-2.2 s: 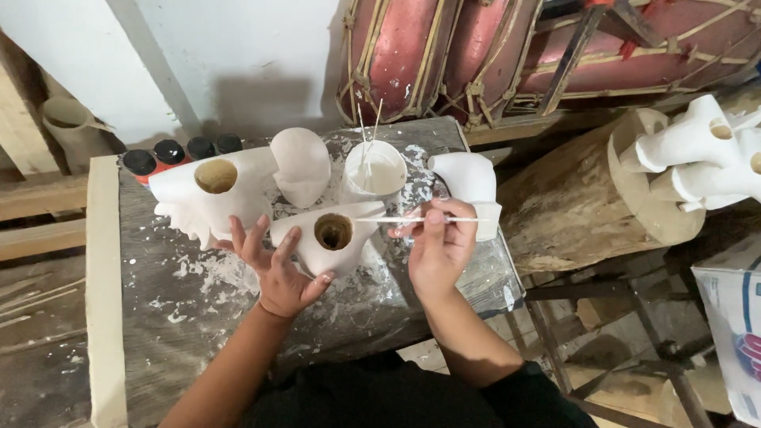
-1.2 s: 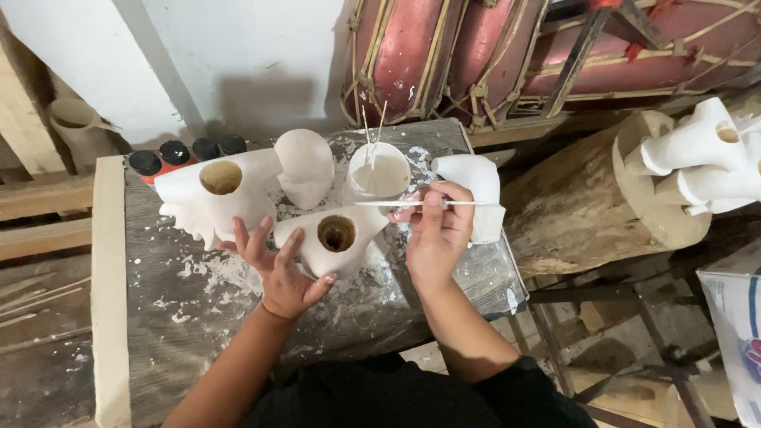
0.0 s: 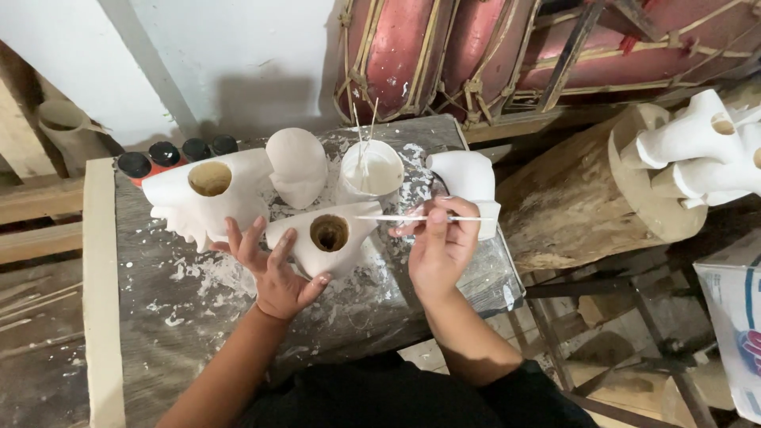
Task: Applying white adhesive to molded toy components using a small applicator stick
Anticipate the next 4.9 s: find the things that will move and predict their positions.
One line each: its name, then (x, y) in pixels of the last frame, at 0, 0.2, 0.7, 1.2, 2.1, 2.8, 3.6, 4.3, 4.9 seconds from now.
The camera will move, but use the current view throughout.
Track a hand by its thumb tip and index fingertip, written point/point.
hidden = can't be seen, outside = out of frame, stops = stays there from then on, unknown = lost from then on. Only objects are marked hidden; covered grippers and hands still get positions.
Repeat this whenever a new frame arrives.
thin white applicator stick: (424, 218) (440, 209) (428, 218) (450, 211) (424, 217) (425, 212) (428, 227) (436, 228) (431, 232)
right hand: (441, 212)/(443, 202) (463, 208)/(466, 197) (443, 210)/(443, 202) (470, 206)/(474, 197) (443, 211)/(444, 202) (439, 206)/(439, 193) (449, 221)/(452, 211) (458, 224)/(461, 215) (450, 228)/(453, 222)

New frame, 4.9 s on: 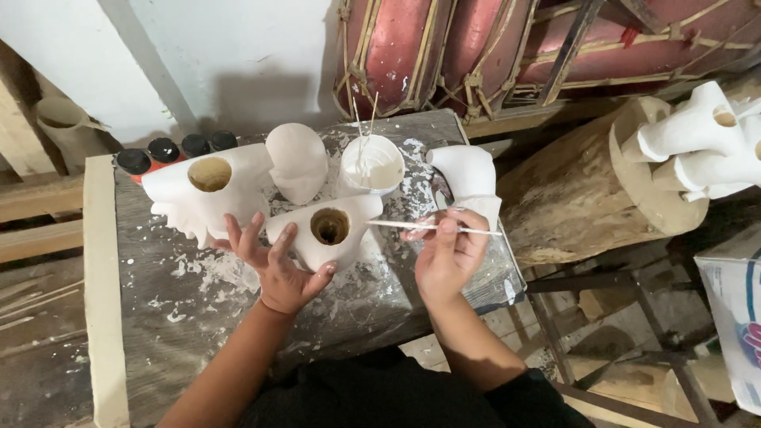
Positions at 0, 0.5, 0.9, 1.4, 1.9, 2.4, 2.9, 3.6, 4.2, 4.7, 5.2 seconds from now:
thin white applicator stick: (433, 227) (446, 221) (439, 225) (451, 216) (399, 210) (393, 217) (396, 221) (434, 253) (429, 246) (421, 252) (424, 246)
right hand: (452, 223)/(455, 217) (463, 220)/(466, 211) (458, 223)/(460, 215) (474, 213)/(476, 206) (419, 198)/(418, 198) (415, 200)/(413, 213) (417, 201)/(414, 218) (451, 254)/(458, 250) (450, 254)/(454, 248) (438, 256)/(442, 252) (439, 248)/(443, 242)

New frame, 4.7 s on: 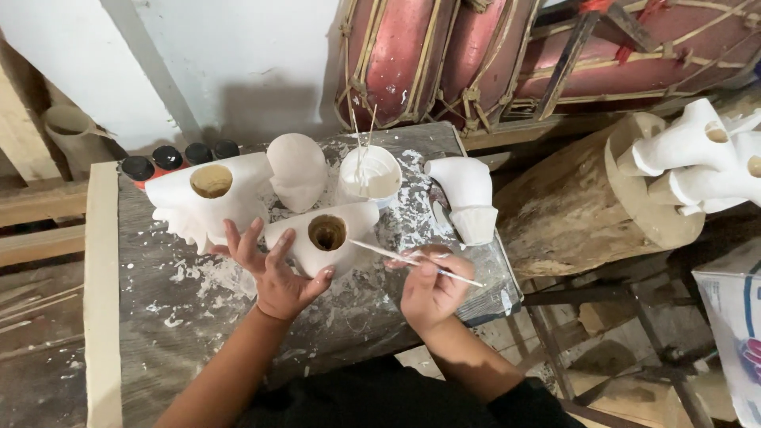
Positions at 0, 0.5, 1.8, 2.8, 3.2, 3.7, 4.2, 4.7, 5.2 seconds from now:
thin white applicator stick: (416, 263) (419, 257) (383, 179) (392, 191) (384, 187) (380, 187) (379, 180) (408, 159) (427, 218)
left hand: (336, 269)/(293, 233) (336, 269)/(295, 235) (328, 267)/(296, 204) (320, 274)/(289, 226) (322, 272)/(291, 229) (321, 269)/(292, 230) stops
right hand: (433, 267)/(437, 263) (434, 259)/(438, 253) (379, 182)/(383, 185) (393, 187)/(384, 186) (377, 184)/(377, 186) (377, 183)/(376, 180) (378, 173)/(376, 169) (438, 143)/(432, 144) (463, 207)/(459, 203)

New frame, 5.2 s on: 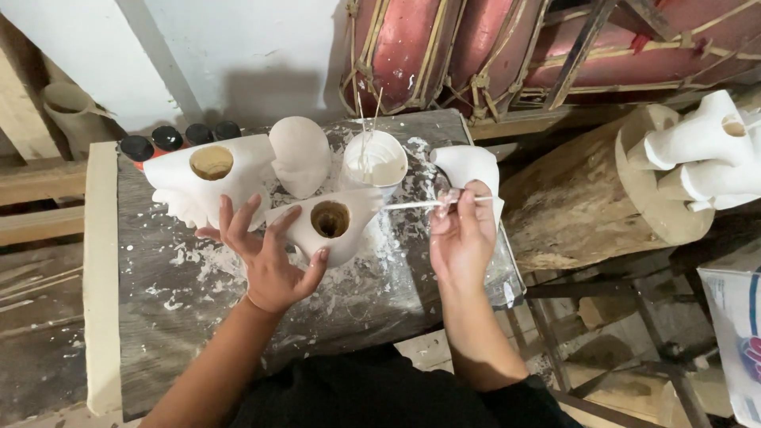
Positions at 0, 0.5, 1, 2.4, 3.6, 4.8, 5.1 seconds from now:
thin white applicator stick: (435, 203) (423, 232) (438, 232) (420, 246) (444, 238) (440, 228) (446, 228)
right hand: (472, 193)/(468, 189) (460, 235)/(463, 227) (472, 236)/(475, 229) (450, 250)/(448, 244) (473, 244)/(476, 237) (469, 230)/(472, 221) (475, 230)/(476, 221)

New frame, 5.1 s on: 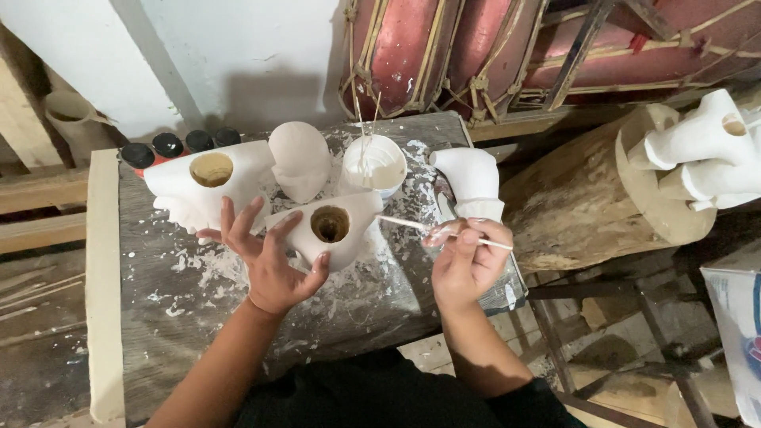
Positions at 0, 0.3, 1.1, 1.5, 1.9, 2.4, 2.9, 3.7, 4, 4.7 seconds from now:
thin white applicator stick: (445, 232) (451, 225) (435, 229) (429, 236) (438, 227) (419, 242) (425, 240) (416, 219) (434, 204) (415, 224)
right hand: (475, 234)/(476, 224) (482, 231)/(485, 222) (462, 227)/(464, 219) (457, 236)/(454, 227) (471, 227)/(471, 217) (449, 241)/(446, 234) (451, 240)/(446, 234) (449, 203)/(449, 196) (461, 190)/(459, 185) (449, 213)/(449, 208)

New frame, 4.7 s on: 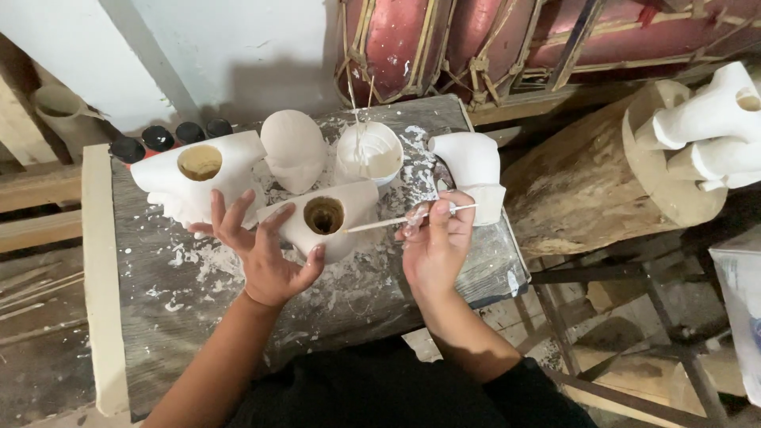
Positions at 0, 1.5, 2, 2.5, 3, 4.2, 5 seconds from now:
thin white applicator stick: (411, 218) (463, 200) (429, 193) (419, 184) (390, 239) (373, 238) (390, 230)
left hand: (324, 246)/(293, 213) (325, 251)/(293, 213) (325, 250)/(288, 211) (340, 250)/(319, 213) (338, 249)/(315, 215) (332, 254)/(310, 225) (332, 253)/(310, 224)
right hand: (446, 205)/(447, 199) (511, 191)/(511, 180) (433, 197)/(436, 168) (419, 182)/(429, 172) (380, 243)/(384, 254) (363, 243)/(375, 248) (378, 228)/(395, 243)

